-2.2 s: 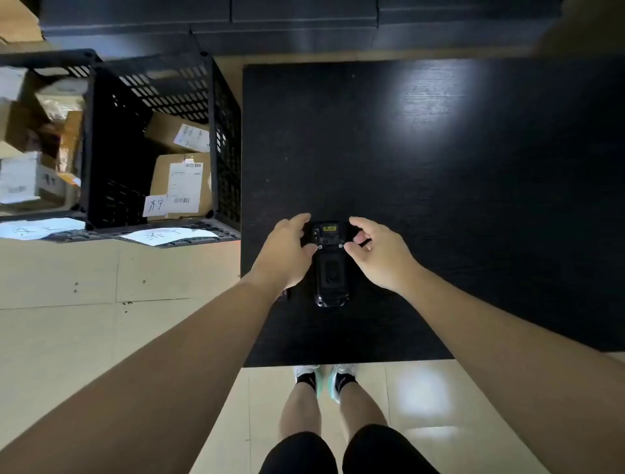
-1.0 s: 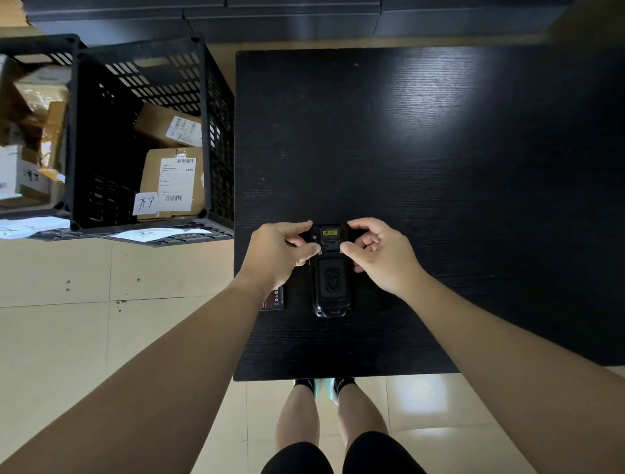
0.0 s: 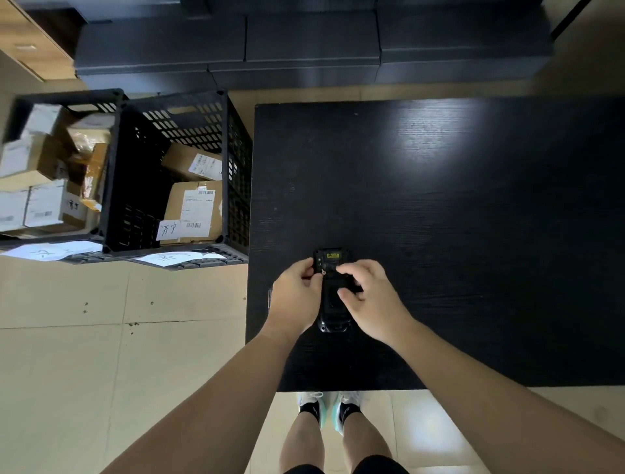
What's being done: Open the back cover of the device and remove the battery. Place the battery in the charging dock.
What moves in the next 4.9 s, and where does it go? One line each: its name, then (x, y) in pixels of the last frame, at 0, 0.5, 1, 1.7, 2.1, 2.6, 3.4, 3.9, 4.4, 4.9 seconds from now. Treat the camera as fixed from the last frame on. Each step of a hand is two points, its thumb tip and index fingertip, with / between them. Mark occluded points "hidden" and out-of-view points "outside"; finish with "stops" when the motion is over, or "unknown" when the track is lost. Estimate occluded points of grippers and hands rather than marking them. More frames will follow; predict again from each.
black device back cover: (334, 300) (333, 299) (334, 295) (334, 294) (379, 284) (403, 296) stops
left hand: (318, 273)/(317, 258) (321, 302)/(314, 274) (321, 303)/(316, 280) (319, 297)/(316, 275) (364, 288)/(359, 267) (398, 304)/(397, 289) (395, 307)/(383, 283) (327, 310)/(318, 289) (323, 315)/(316, 287) (324, 318)/(315, 292)
right hand: (341, 289)/(337, 266) (340, 291)/(334, 269) (339, 296)/(334, 267) (353, 297)/(347, 279) (397, 288)/(400, 270) (420, 300)/(424, 280) (423, 302)/(425, 281) (352, 306)/(359, 282) (346, 315)/(354, 284) (347, 313)/(353, 285)

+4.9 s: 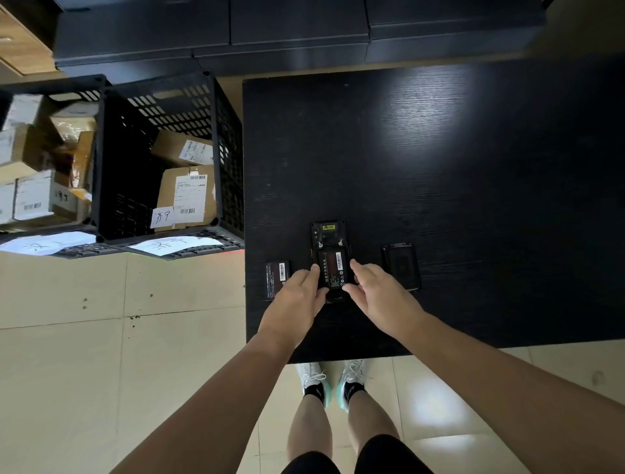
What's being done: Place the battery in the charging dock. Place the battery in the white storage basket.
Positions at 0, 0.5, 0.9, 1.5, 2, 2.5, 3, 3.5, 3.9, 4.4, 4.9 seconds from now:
black battery with red label: (334, 268) (334, 268) (334, 268) (334, 267) (334, 268) (333, 266) (333, 268) (336, 262) (361, 228) outside outside
left hand: (324, 289)/(314, 265) (324, 290)/(314, 266) (323, 289)/(315, 263) (324, 299)/(314, 273) (320, 285)/(312, 267) (323, 274)/(330, 266) (324, 279)/(321, 269) (326, 274)/(323, 262) (360, 242)/(349, 229) (602, 212)/(616, 181) outside
right hand: (346, 283)/(351, 256) (348, 285)/(351, 258) (346, 285)/(350, 256) (342, 288)/(347, 258) (341, 288)/(347, 259) (344, 274)/(344, 261) (344, 275)/(345, 264) (347, 271)/(349, 256) (375, 244)/(381, 221) outside outside

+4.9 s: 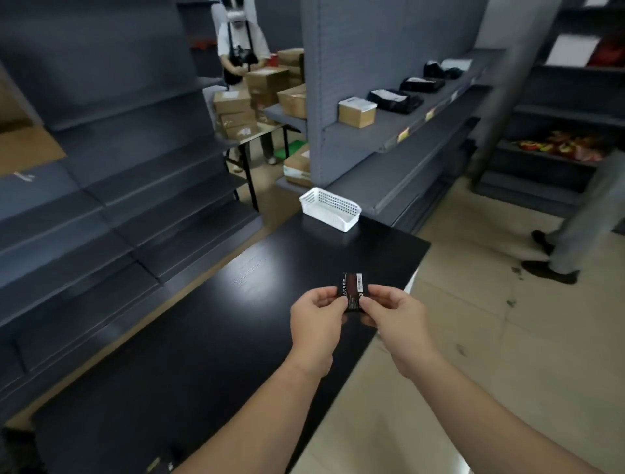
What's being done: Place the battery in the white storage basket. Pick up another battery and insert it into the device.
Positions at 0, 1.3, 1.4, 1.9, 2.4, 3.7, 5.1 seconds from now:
black battery with red label: (353, 291) (394, 181) (383, 182) (352, 192) (336, 216) hidden hidden
left hand: (342, 299)/(340, 291) (390, 187)/(388, 183) (380, 188)/(378, 183) (352, 192)/(346, 192) (347, 203)/(343, 201) (337, 204)/(327, 205) outside
right hand: (362, 301)/(365, 288) (400, 183)/(400, 177) (390, 185)/(389, 180) (359, 192)/(356, 189) (341, 213)/(338, 212) (342, 195)/(330, 194) outside

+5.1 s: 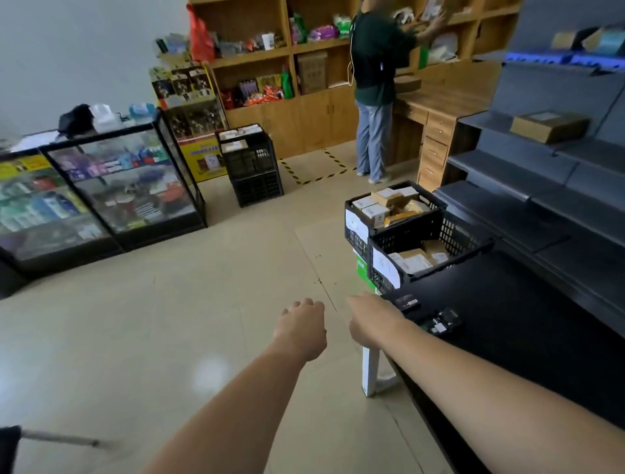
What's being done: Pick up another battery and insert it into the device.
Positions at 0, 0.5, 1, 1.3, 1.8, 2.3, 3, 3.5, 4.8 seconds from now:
black battery with red label: (406, 303) hidden hidden hidden hidden (408, 301) (406, 303) (429, 321) (433, 326)
left hand: (320, 325)/(316, 313) (324, 257)/(323, 249) (378, 238)/(385, 234) (430, 268)/(437, 267) (425, 286)/(434, 283) (399, 297)/(403, 298) (399, 294)/(404, 298) (422, 314)/(426, 314) (418, 321)/(433, 320)
right hand: (364, 316)/(356, 314) (358, 253)/(351, 253) (395, 238)/(398, 235) (452, 281)/(463, 276) (445, 300)/(457, 298) (406, 300)/(413, 304) (405, 304)/(416, 307) (429, 326)/(438, 325) (426, 337)/(439, 330)

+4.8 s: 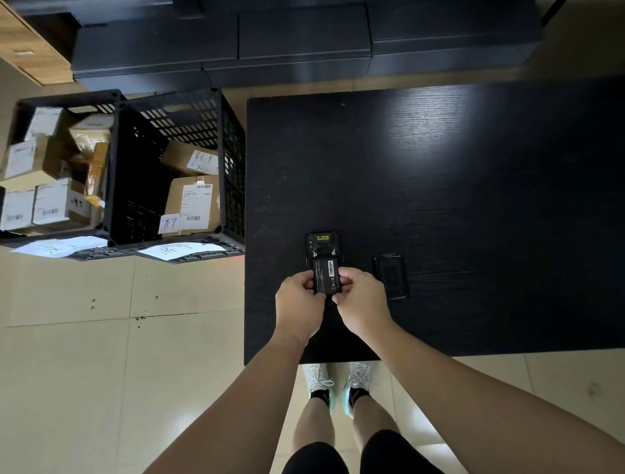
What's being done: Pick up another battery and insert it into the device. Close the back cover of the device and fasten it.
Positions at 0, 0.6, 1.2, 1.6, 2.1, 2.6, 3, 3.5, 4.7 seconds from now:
black device back cover: (392, 277) (392, 277) (392, 277) (392, 277) (391, 276) (389, 275) (394, 271) (343, 267) (325, 278)
left hand: (317, 297)/(321, 272) (318, 297)/(317, 275) (314, 289)/(308, 273) (316, 290)/(307, 271) (375, 288)/(372, 271) (375, 294)/(373, 270) (375, 284)/(371, 262) (328, 280)/(323, 257) (316, 289)/(307, 267)
right hand: (340, 298)/(335, 272) (339, 299)/(336, 269) (337, 289)/(343, 268) (338, 288)/(345, 268) (410, 287)/(417, 268) (407, 287)/(408, 270) (406, 282)/(414, 268) (356, 274)/(360, 259) (337, 285)/(342, 273)

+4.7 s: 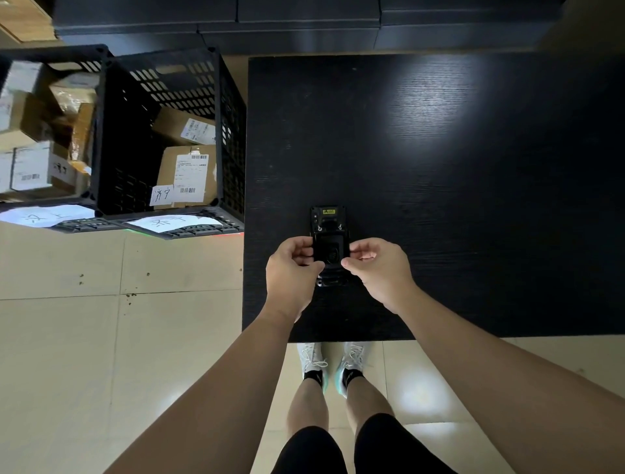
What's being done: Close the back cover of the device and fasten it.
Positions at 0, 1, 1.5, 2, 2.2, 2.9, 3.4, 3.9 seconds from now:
left hand: (320, 265)/(312, 242) (320, 245)/(310, 236) (320, 236)/(310, 230) (318, 234)/(309, 230) (317, 221)/(314, 223) (319, 222)/(312, 222) (319, 227)/(314, 222) (316, 234)/(314, 227)
right hand: (342, 261)/(348, 249) (343, 244)/(351, 238) (339, 234)/(350, 230) (338, 233)/(348, 231) (343, 218)/(346, 225) (340, 221)/(345, 224) (340, 225)/(345, 224) (338, 228)/(343, 226)

